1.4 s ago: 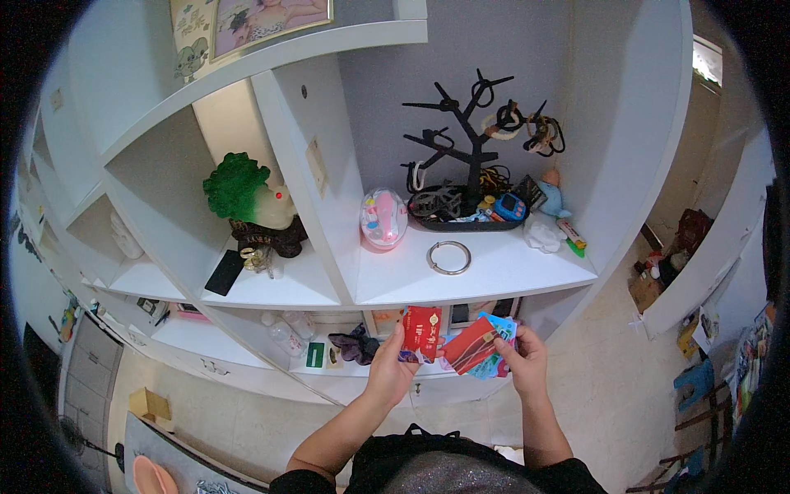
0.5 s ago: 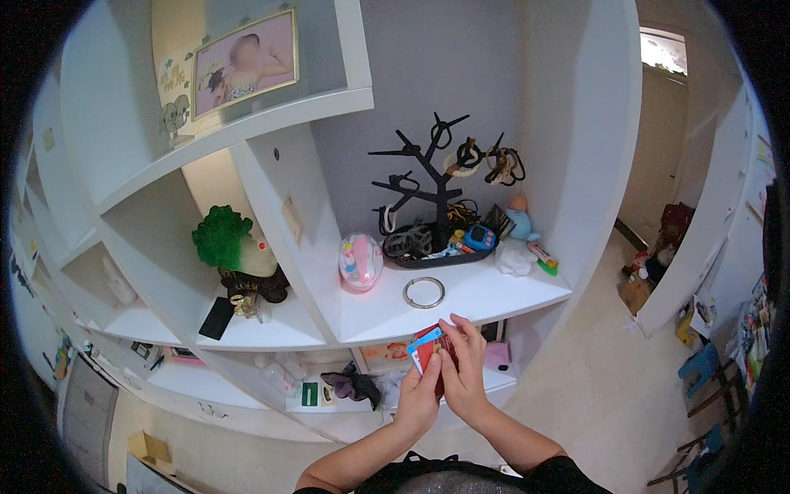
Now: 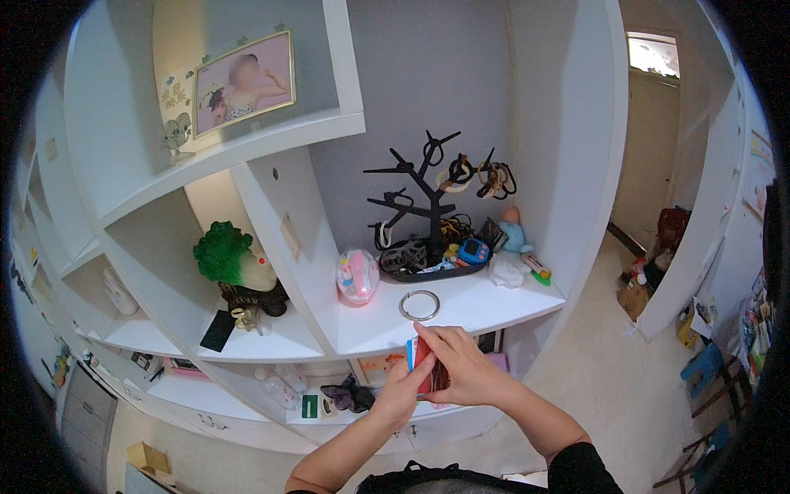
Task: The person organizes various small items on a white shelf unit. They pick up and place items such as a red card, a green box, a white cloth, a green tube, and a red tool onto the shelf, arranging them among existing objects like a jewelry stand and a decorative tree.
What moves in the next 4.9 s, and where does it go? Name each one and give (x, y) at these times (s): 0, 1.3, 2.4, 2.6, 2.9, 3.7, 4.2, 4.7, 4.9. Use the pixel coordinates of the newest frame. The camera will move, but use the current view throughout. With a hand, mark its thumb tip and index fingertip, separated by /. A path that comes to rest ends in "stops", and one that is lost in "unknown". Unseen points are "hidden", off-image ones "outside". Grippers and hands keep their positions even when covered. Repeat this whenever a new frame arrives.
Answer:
stack of red and blue cards: (426, 363) (470, 231) (455, 240) (455, 240) (457, 247) stops
small blue toy: (474, 251) (474, 251) hidden hidden (482, 234) (480, 242) stops
left hand: (428, 354)/(435, 347) (378, 293)/(377, 278) (382, 294)/(380, 283) (381, 294)/(380, 284) (382, 294)/(381, 284) (384, 293)/(382, 284) (380, 288)/(378, 281) (347, 366)/(352, 353) (297, 413)/(292, 398)
right hand: (428, 396)/(421, 324) (480, 222)/(481, 212) (470, 268)/(470, 227) (474, 266)/(468, 225) (493, 249)/(478, 215) (490, 258)/(475, 224) (487, 246)/(483, 233) (484, 375)/(483, 374) (446, 405)/(442, 398)

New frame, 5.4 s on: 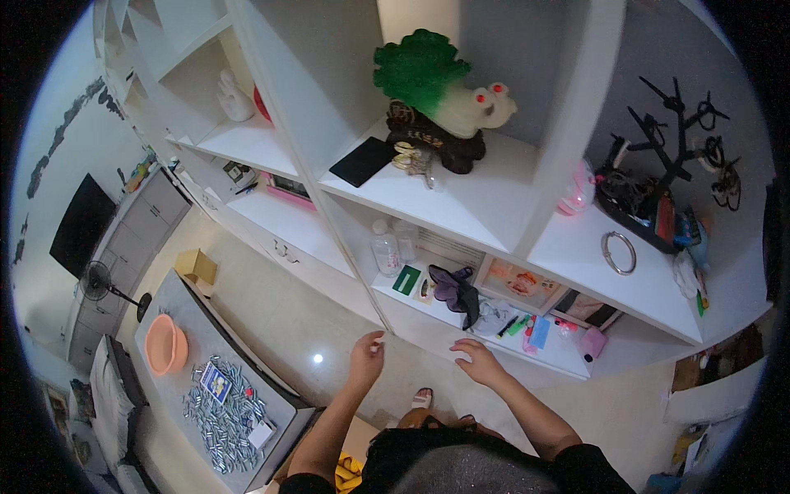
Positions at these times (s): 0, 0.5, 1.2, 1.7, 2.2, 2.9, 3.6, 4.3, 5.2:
green bank card: (406, 280) (410, 277) (427, 307) (500, 337) (570, 371) (663, 305) (672, 207) (671, 233) (677, 228)
left hand: (382, 347)/(380, 332) (416, 315)/(412, 287) (403, 303)/(410, 303) (469, 329)/(475, 328) (536, 401)/(539, 394) (571, 324)/(572, 321) (583, 264)/(581, 264) (622, 201)/(628, 190) (657, 224)/(653, 192)
right hand: (458, 361)/(453, 350) (459, 361)/(455, 349) (469, 350)/(466, 338) (520, 344)/(516, 339) (572, 347)/(567, 343) (661, 321)/(664, 305) (683, 219)/(682, 208) (685, 239)/(677, 236) (679, 250)/(683, 237)

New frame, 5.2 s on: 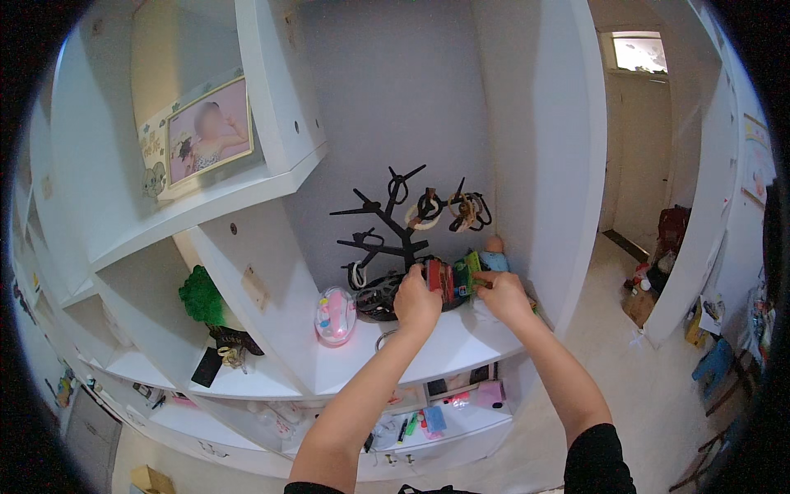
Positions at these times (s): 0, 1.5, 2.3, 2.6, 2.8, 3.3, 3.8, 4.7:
stack of red and blue cards: (438, 279) (451, 287) (383, 300) (380, 304) (380, 304) (381, 305) (381, 307) hidden
grey hair claw clip: (382, 296) (382, 296) (373, 281) (372, 284) (372, 288) (377, 290) (370, 283) (391, 290)
left hand: (440, 290)/(421, 270) (371, 295)/(369, 289) (353, 286)/(351, 285) (351, 286)/(349, 285) (351, 287)/(349, 287) (357, 291)/(355, 289) (353, 291)/(349, 283) (390, 301)/(378, 277)
right hand: (479, 288)/(479, 274) (464, 290)/(467, 279) (397, 289)/(398, 275) (401, 298)/(401, 289) (395, 300)/(398, 290) (398, 307)/(404, 300) (385, 308)/(395, 302) (458, 297)/(456, 290)

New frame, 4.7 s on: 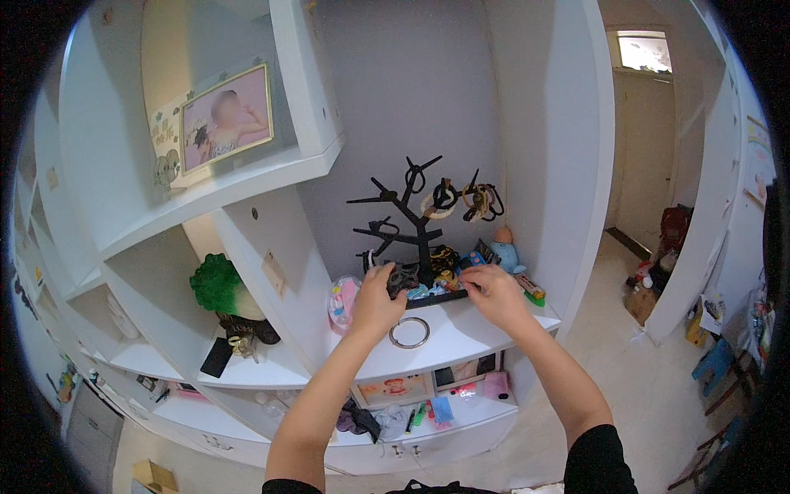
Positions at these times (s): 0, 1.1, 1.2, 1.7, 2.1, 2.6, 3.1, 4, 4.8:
grey hair claw clip: (402, 279) (409, 277) (437, 261) (458, 268) (460, 271) (461, 269) (471, 253) (458, 267) (458, 267)
left hand: (402, 290)/(390, 266) (390, 298)/(394, 288) (397, 296)/(401, 290) (392, 291)/(395, 282) (387, 295)/(389, 283) (396, 294)/(395, 289) (389, 299)/(387, 294) (391, 301)/(391, 297) (314, 439)/(315, 430)
right hand: (469, 285)/(466, 278) (422, 292)/(419, 266) (458, 280)/(459, 254) (479, 273)/(480, 257) (480, 277)/(478, 261) (481, 276)/(489, 259) (490, 269)/(497, 251) (491, 287)/(481, 264) (505, 411)/(498, 404)

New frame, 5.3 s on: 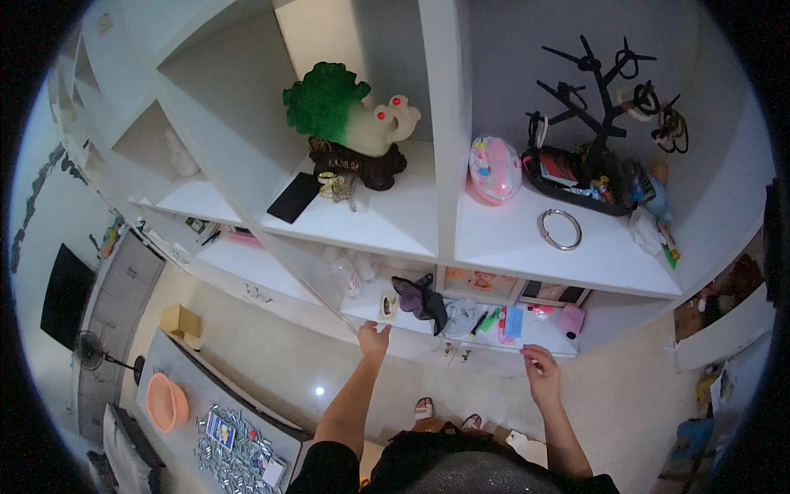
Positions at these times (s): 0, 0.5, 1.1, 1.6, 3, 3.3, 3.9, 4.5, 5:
white card with dark picture: (388, 308) (378, 310) (397, 328) (502, 319) (560, 176) stops
black and purple face mask: (420, 300) (420, 300) (420, 300) (420, 300) (422, 300) (416, 302) (381, 297) (404, 287) (415, 291)
pale grey-white cloth: (462, 317) (462, 317) (462, 317) (462, 317) (462, 317) (462, 317) (458, 320) (495, 320) (504, 342)
left hand: (389, 328)/(373, 326) (382, 320)/(367, 322) (393, 341)/(388, 341) (458, 323)/(458, 320) (444, 316)/(430, 324) (416, 309)/(412, 311) (365, 286)/(368, 284) (421, 311)/(416, 293) (496, 327)/(497, 326)
right hand: (529, 361)/(524, 353) (529, 381)/(524, 373) (502, 366)/(499, 353) (535, 322)/(543, 293) (551, 332)/(545, 313) (530, 362)/(527, 350) (449, 354)/(446, 343) (513, 319)/(521, 318) (549, 333)/(558, 316)

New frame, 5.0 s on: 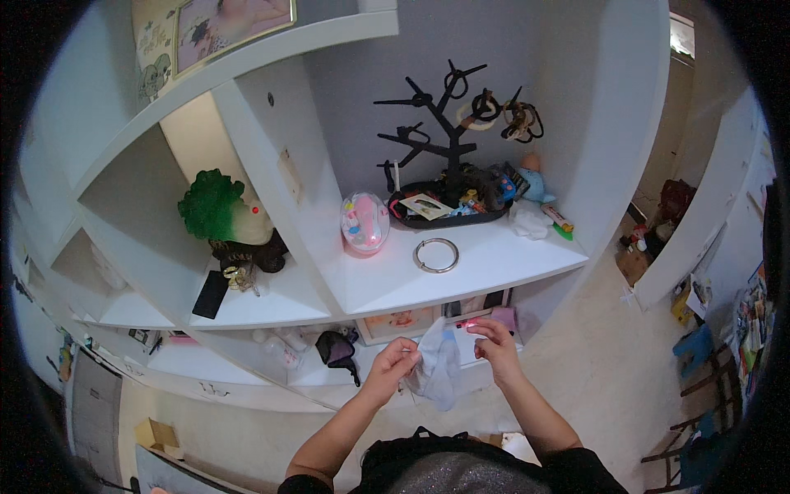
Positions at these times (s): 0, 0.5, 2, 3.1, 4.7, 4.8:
pale grey-white cloth: (437, 364) (447, 347) (534, 210) stops
green tube: (424, 349) (424, 349) (424, 349) (424, 346) (374, 277) (369, 273)
black pen-like stick: (415, 355) (415, 355) (415, 355) hidden (366, 358) (366, 352)
left hand: (417, 355)/(417, 354) (428, 343)/(426, 329) (359, 352)/(361, 349) (429, 357)/(414, 354) (378, 356)/(381, 342) (376, 354)/(379, 341)
right hand: (473, 342)/(476, 324) (456, 367)/(457, 344) (551, 220)/(543, 204) (492, 394)/(485, 390) (393, 316)/(383, 297) (389, 315)/(377, 296)

